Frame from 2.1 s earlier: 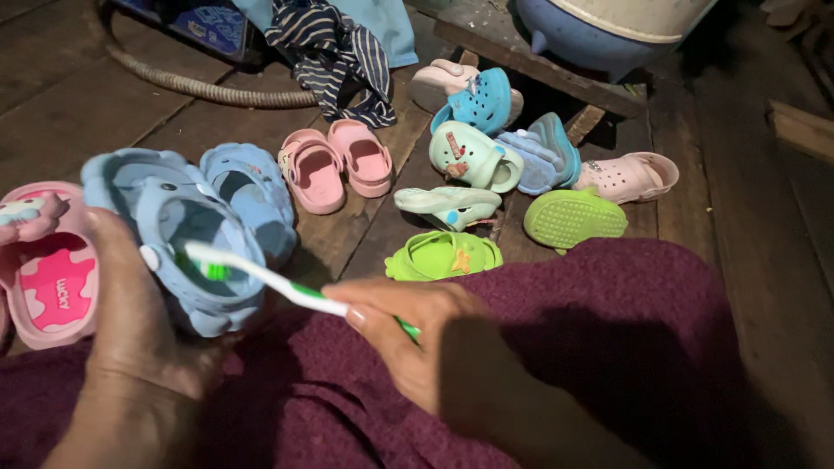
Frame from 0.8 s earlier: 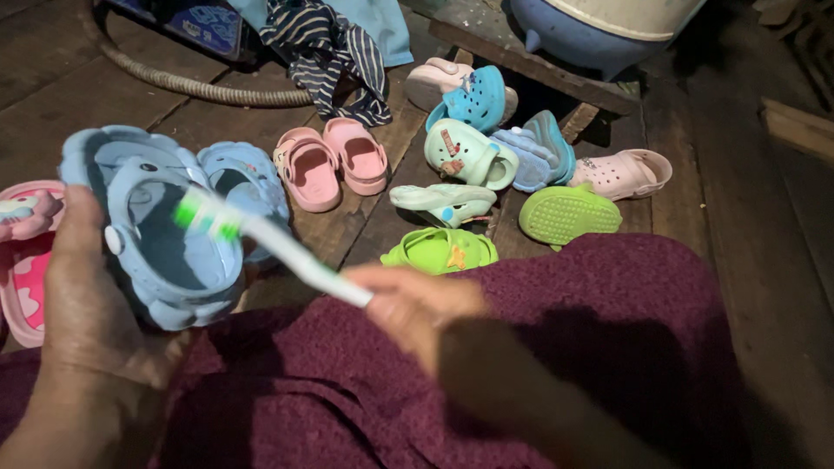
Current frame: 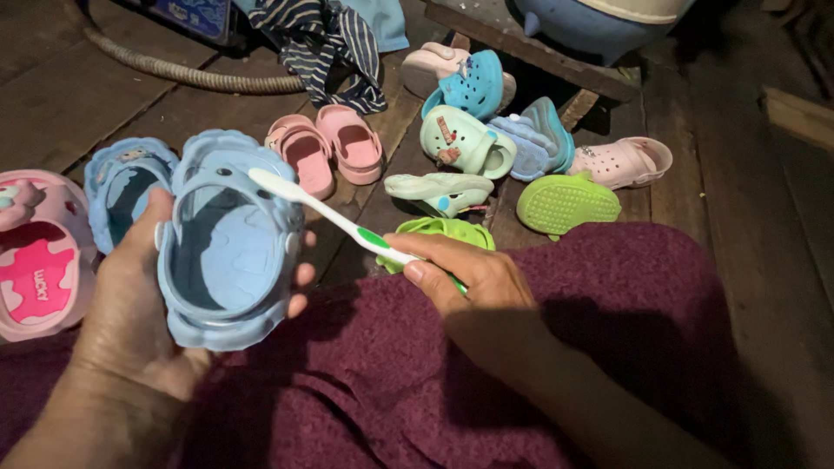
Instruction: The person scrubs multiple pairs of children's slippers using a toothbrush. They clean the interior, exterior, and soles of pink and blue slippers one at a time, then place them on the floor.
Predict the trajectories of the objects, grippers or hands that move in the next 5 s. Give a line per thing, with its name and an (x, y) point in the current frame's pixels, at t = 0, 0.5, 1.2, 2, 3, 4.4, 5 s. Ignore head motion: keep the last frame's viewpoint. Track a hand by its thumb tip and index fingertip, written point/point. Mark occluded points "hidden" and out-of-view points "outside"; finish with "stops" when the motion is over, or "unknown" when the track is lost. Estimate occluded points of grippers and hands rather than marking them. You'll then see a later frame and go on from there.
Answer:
light blue shark-face clog: (232, 245) (242, 253) (271, 239) (259, 220) (171, 202) (191, 212) (165, 218)
white and green toothbrush: (361, 234) (366, 214) (375, 196) (367, 200) (290, 263) (329, 220) (334, 257)
left hand: (159, 171)/(284, 189) (179, 180)/(294, 202) (247, 190)/(268, 207) (205, 188)/(253, 192) (82, 121)/(224, 141) (78, 179)/(177, 194) (102, 213)/(164, 201)
right hand: (406, 261)/(388, 229) (418, 253)/(401, 225) (428, 237)/(408, 207) (405, 245)/(386, 221) (345, 297)/(322, 285) (379, 287)/(357, 264) (394, 310)/(374, 283)

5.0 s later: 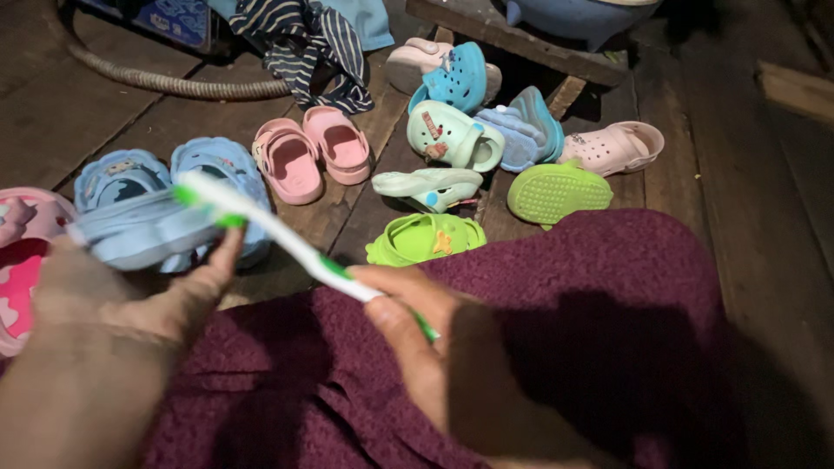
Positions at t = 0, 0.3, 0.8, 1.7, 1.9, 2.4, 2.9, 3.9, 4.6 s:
light blue shark-face clog: (146, 232) (136, 238) (144, 242) (170, 229) (174, 236) (135, 220) (121, 219) (192, 177) (198, 134)
white and green toothbrush: (317, 263) (347, 256) (327, 264) (328, 224) (306, 236) (360, 207) (357, 207) (366, 202) (320, 179)
left hand: (80, 230)/(145, 214) (95, 254)/(143, 228) (83, 242)/(143, 214) (117, 191)/(179, 164) (109, 203)/(181, 189) (105, 197)/(176, 183) (71, 196)/(140, 181) (124, 135)/(209, 133) (87, 81)/(212, 85)
right hand: (380, 314)/(359, 288) (389, 296)/(373, 273) (375, 303)/(351, 281) (392, 254)/(371, 228) (373, 259)/(350, 233) (414, 231)/(392, 205) (413, 231)/(393, 210) (417, 214)/(395, 194) (393, 191)/(368, 176)

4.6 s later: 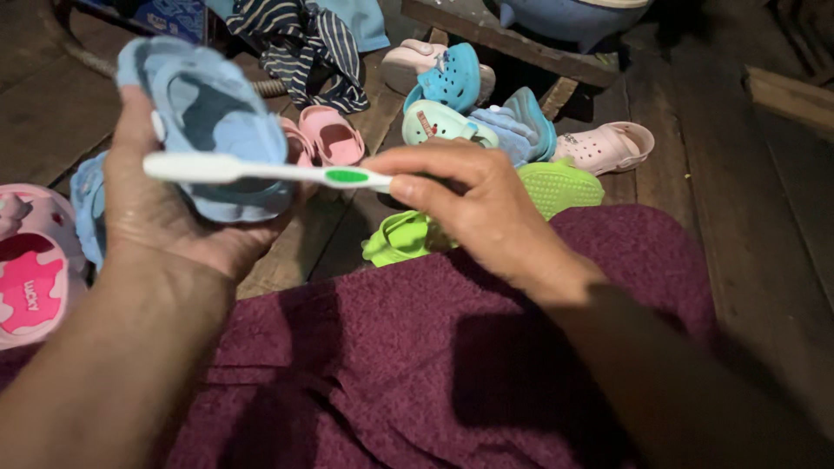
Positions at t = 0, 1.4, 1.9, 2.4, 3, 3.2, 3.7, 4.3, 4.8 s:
light blue shark-face clog: (211, 130) (248, 122) (225, 143) (227, 142) (305, 198) (297, 195) (297, 214) (286, 204) (270, 196)
white and green toothbrush: (328, 175) (373, 137) (377, 170) (430, 173) (394, 92) (390, 149) (399, 118) (379, 149) (381, 185)
left hand: (108, 77)/(225, 83) (171, 63)/(262, 93) (143, 87)/(250, 106) (229, 138)/(227, 141) (309, 202)/(317, 139) (305, 208)/(313, 143) (293, 210)/(300, 153) (227, 148)/(272, 162) (212, 148)/(261, 155)
right hand: (399, 187)/(374, 172) (423, 154)/(407, 144) (423, 184)/(408, 168) (472, 182)/(450, 172) (444, 112)/(426, 97) (436, 142)/(417, 135) (440, 121)/(419, 110) (423, 153)/(406, 143) (429, 175)/(415, 171)

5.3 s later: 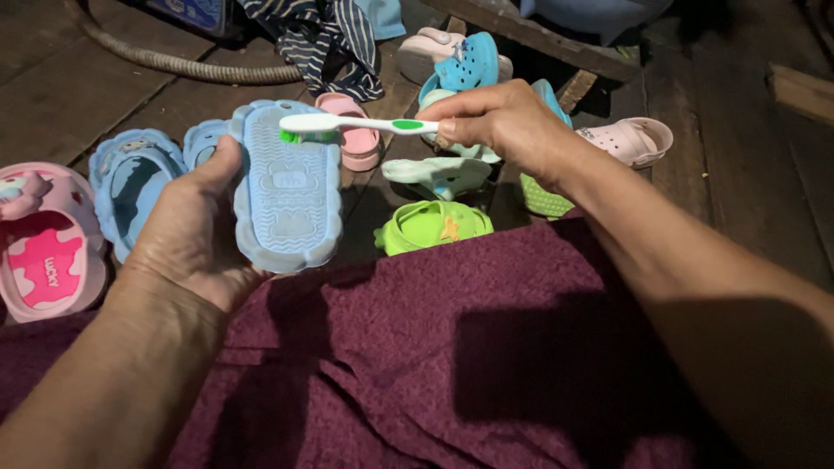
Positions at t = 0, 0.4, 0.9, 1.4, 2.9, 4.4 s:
light blue shark-face clog: (287, 186) (286, 186) (298, 187) (307, 202) (308, 186) (302, 190)
white and green toothbrush: (397, 125) (398, 136) (382, 169) (390, 117) (397, 131) (328, 127)
left hand: (228, 129)/(275, 138) (230, 124)/(275, 136) (245, 126)/(291, 139) (261, 142)/(301, 149) (238, 127)/(304, 131) (294, 116)/(304, 113)
right hand: (437, 129)/(414, 120) (443, 141)/(424, 133) (433, 162)/(414, 159) (434, 129)/(415, 120) (434, 138)/(413, 125) (378, 177)/(361, 149)

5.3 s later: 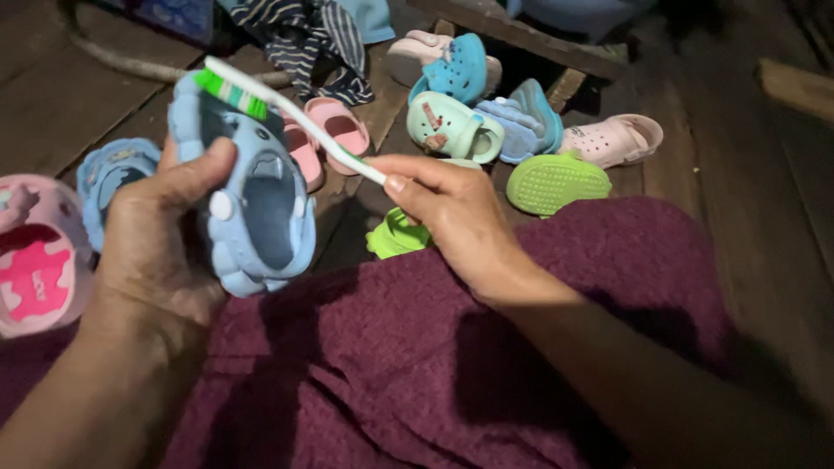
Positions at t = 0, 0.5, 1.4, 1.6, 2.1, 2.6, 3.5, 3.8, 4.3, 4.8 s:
light blue shark-face clog: (245, 185) (224, 176) (263, 206) (246, 212) (280, 208) (261, 198) (238, 185) (199, 165) (175, 184) (204, 194)
white and green toothbrush: (332, 147) (353, 162) (361, 151) (395, 157) (371, 150) (366, 155) (291, 183) (310, 194) (349, 233) (352, 190)
left hand: (227, 138)/(236, 101) (141, 99)/(245, 109) (194, 140)/(288, 151) (197, 134)/(278, 149) (214, 146)/(303, 149) (188, 139)/(271, 137) (134, 111)/(228, 104) (84, 123)/(175, 116) (77, 160)/(164, 148) (115, 167)/(200, 161)
right hand: (400, 188)/(380, 167) (399, 183)/(383, 163) (398, 168)/(379, 150) (429, 166)/(408, 148) (422, 174)/(404, 162) (414, 177)/(396, 167) (334, 212)/(319, 204) (375, 238)/(358, 232) (412, 246)/(390, 237) (408, 206)/(381, 198)

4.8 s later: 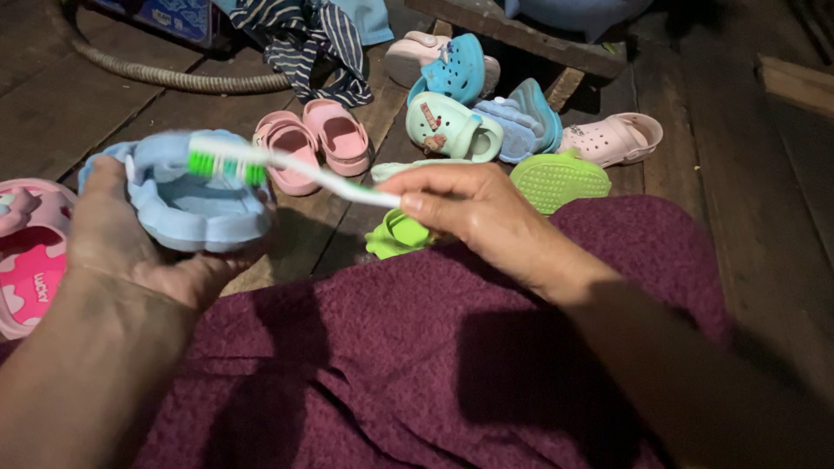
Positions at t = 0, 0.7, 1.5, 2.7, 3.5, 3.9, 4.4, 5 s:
light blue shark-face clog: (198, 195) (232, 178) (133, 163) (151, 173) (246, 182) (180, 170) (231, 186) (156, 176)
white and green toothbrush: (345, 189) (321, 194) (292, 235) (350, 213) (280, 188) (297, 222) (300, 212) (292, 236)
left hand: (107, 171)/(193, 163) (134, 115)/(225, 123) outside/(114, 119) (45, 180)/(132, 140) (132, 120)/(259, 121) (59, 134)/(167, 120) (115, 150)/(208, 134) (38, 147)/(157, 141)
right hand: (402, 204)/(375, 197) (360, 211)/(335, 193) (337, 266)/(308, 250) (411, 229)/(387, 210) (329, 221)/(305, 183) (360, 278)/(347, 247) (334, 257)/(319, 226) (368, 285)/(341, 266)

